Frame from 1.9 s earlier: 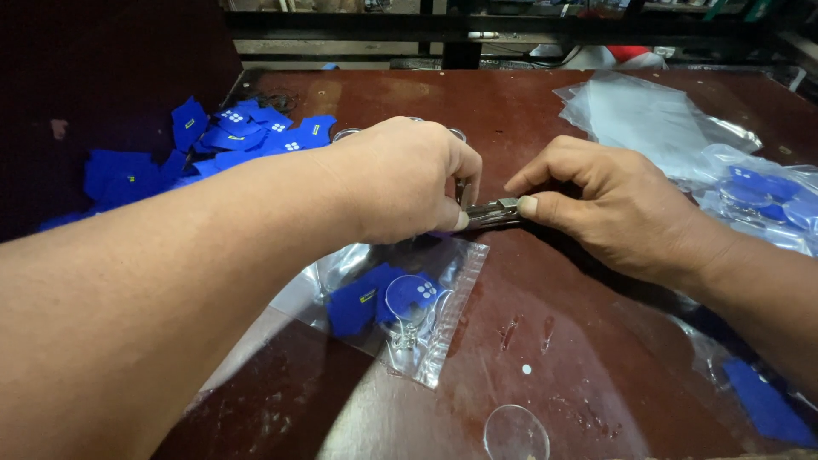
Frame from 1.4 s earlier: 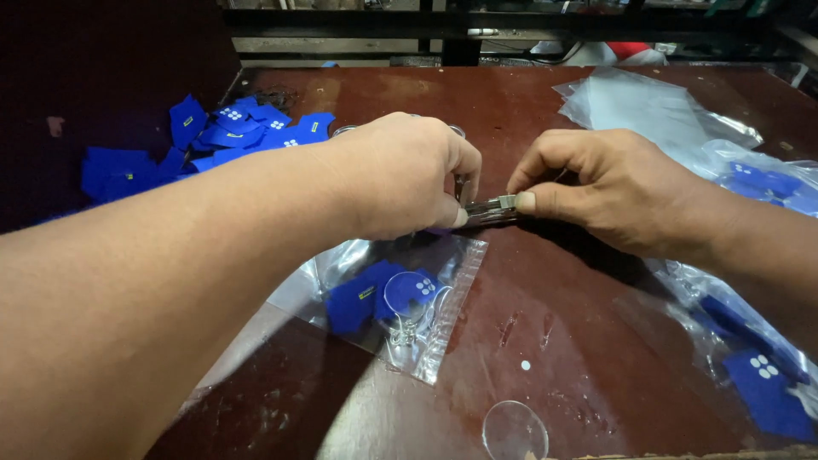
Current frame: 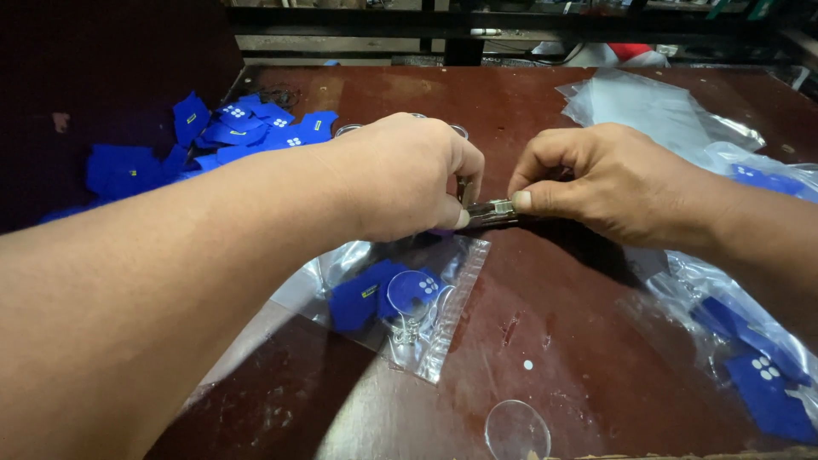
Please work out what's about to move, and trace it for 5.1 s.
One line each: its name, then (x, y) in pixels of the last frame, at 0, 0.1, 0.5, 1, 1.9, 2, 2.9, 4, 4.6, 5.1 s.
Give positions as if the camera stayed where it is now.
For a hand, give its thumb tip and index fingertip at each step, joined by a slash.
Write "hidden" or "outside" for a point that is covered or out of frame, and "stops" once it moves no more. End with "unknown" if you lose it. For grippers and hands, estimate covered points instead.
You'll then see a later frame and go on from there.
left hand: (456, 222)/(462, 218) (457, 222)/(460, 218) (460, 219)/(458, 216) (459, 221)/(455, 218) (449, 219)/(457, 220) (450, 218)/(457, 219) (445, 208)/(453, 220) (439, 210)/(453, 219) (436, 203)/(446, 209) (437, 198)/(453, 206)
right hand: (514, 202)/(518, 206) (515, 202)/(520, 210) (528, 196)/(524, 200) (534, 192)/(540, 208) (525, 206)/(515, 211) (511, 206)/(505, 216) (493, 209)/(496, 219) (518, 205)/(497, 207) (517, 200)/(497, 212) (511, 223)/(474, 208)

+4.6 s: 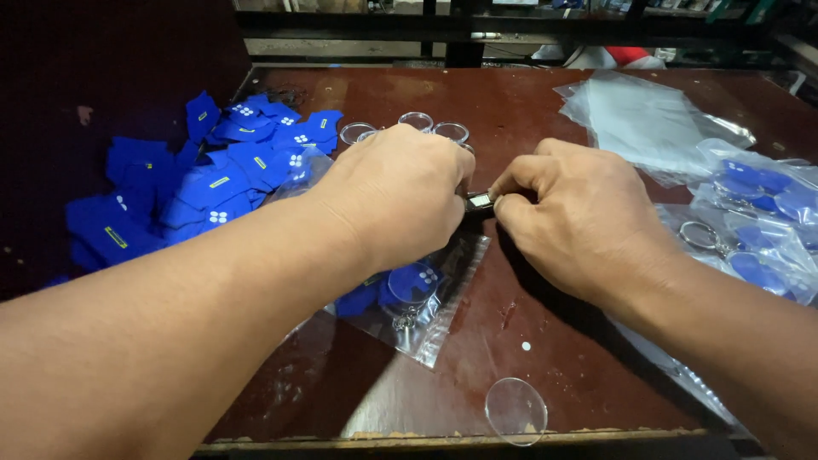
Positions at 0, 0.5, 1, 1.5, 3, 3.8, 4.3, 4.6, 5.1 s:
purple and metal stapler: (478, 203) (483, 208) (488, 205) (484, 207) (519, 202) (484, 187) (516, 144) (501, 69) (500, 113)
left hand: (436, 197)/(446, 204) (437, 193)/(453, 201) (430, 184)/(448, 205) (427, 194)/(443, 214) (488, 211)/(493, 212) (406, 207)/(409, 197) (454, 134)/(461, 156) (463, 82)/(475, 96) (514, 109)/(514, 124)
right hand: (515, 195)/(496, 207) (509, 217)/(473, 202) (520, 222)/(473, 211) (555, 216)/(497, 212) (548, 213)/(524, 168) (560, 166)/(540, 169) (585, 93)/(560, 122) (552, 17)/(471, 97) (488, 110)/(485, 121)

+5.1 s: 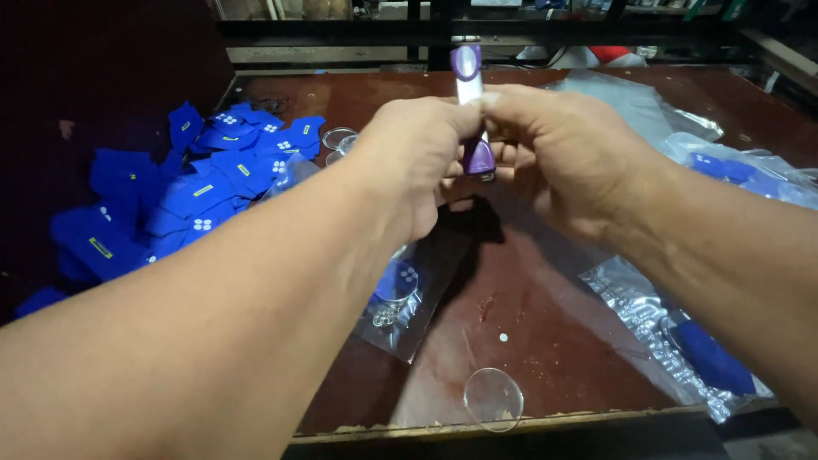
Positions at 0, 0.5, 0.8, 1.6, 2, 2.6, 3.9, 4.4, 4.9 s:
purple and metal stapler: (473, 112) (476, 85) (539, 87) (570, 99) (574, 101) (566, 168) (566, 168) (566, 168) hidden
clear plastic bag with blue pieces and keychains: (399, 287) (399, 287) (399, 287) (399, 287) (390, 279) (392, 261) (479, 242) (462, 256) (464, 263)
left hand: (490, 108)/(491, 123) (521, 78)/(492, 91) (456, 87)/(451, 117) (419, 128)/(422, 144) (349, 198)/(349, 191) (356, 164)/(361, 150) (419, 186)/(415, 186) (429, 144)/(433, 163) (457, 185)/(457, 165)
right hand: (464, 110)/(461, 120) (478, 160)/(477, 166) (533, 23)/(519, 111) (587, 37)/(540, 98) (586, 35)/(549, 114) (428, 203)/(422, 139) (504, 179)/(505, 177) (472, 199)/(449, 168) (466, 163)/(460, 138)

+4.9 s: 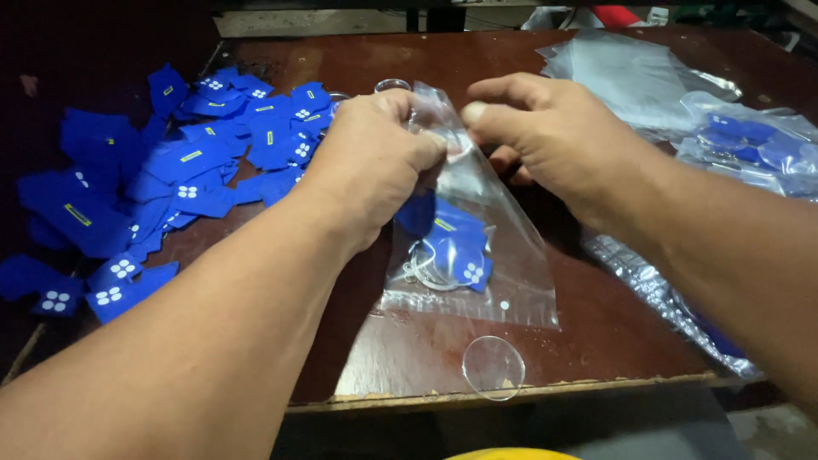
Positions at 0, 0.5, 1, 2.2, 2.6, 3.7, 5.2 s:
clear plastic bag with blue pieces and keychains: (463, 227) (452, 228) (455, 219) (477, 206) (472, 189) (475, 185) (471, 163)
left hand: (456, 147)/(457, 126) (464, 175)/(451, 142) (457, 169)/(456, 160) (450, 165)/(455, 150) (453, 136)/(442, 142) (426, 145)/(454, 119) (425, 63)/(427, 117)
right hand: (465, 121)/(460, 98) (454, 117)/(454, 114) (458, 115)/(474, 107) (483, 121)/(488, 122) (474, 127)/(473, 120) (476, 149)/(466, 116) (477, 130)/(489, 108)

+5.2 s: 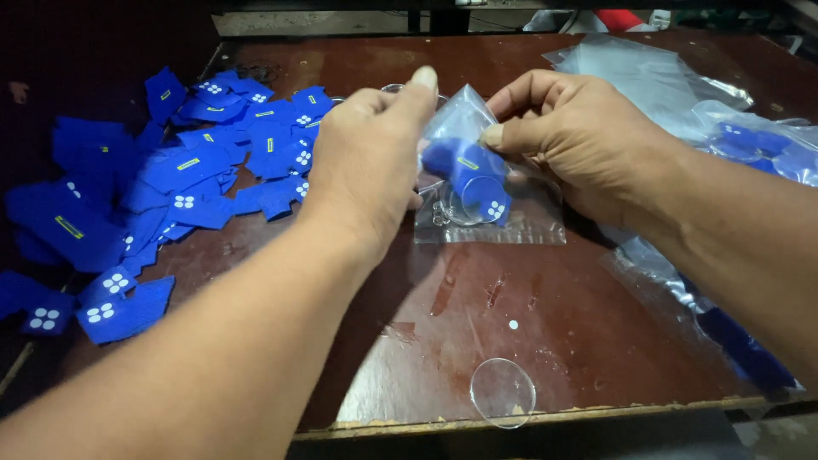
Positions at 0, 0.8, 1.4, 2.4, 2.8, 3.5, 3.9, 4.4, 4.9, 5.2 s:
clear plastic bag with blue pieces and keychains: (477, 175) (477, 179) (477, 167) (470, 168) (459, 175) (469, 175) (470, 180) (468, 188) (470, 185) (464, 193)
left hand: (429, 71)/(430, 126) (434, 143)/(438, 147) (390, 59)/(435, 120) (421, 127)/(424, 130) (440, 115)/(424, 138) (423, 136)/(424, 128) (436, 71)/(446, 118) (421, 157)/(427, 151) (420, 171)/(402, 156) (422, 169)/(405, 157)
right hand: (482, 139)/(494, 116) (481, 133)/(488, 125) (488, 113)/(498, 128) (492, 140)/(487, 123) (478, 174)/(471, 101) (493, 145)/(476, 110) (500, 137)/(473, 117) (506, 137)/(471, 111) (526, 107)/(499, 104) (509, 133)/(483, 89)

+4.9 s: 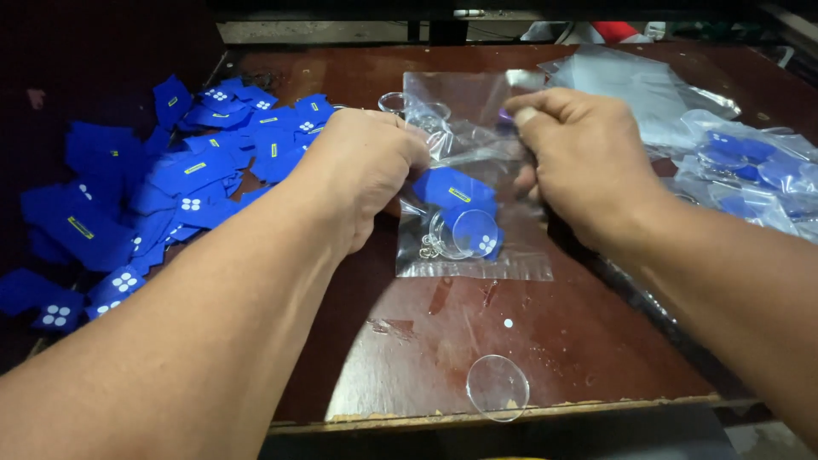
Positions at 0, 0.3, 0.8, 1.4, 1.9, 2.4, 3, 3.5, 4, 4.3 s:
clear plastic bag with blue pieces and keychains: (468, 189) (462, 197) (451, 213) (464, 234) (456, 229) (457, 233) (458, 224) (461, 198) (465, 212) (458, 211)
left hand: (419, 175)/(403, 161) (421, 173)/(405, 161) (430, 70)/(428, 133) (457, 172)/(466, 162) (455, 170)/(444, 173) (473, 165)/(450, 176) (455, 165)/(450, 173) (439, 149)/(436, 157) (449, 168)/(470, 149) (423, 163)/(460, 138)
right hand: (521, 115)/(496, 111) (505, 139)/(480, 97) (462, 169)/(444, 147) (444, 126)/(464, 147) (467, 96)/(480, 116) (455, 108)/(491, 117) (469, 102)/(478, 103) (478, 156)/(485, 145) (492, 82)/(472, 140) (474, 165)/(452, 124)

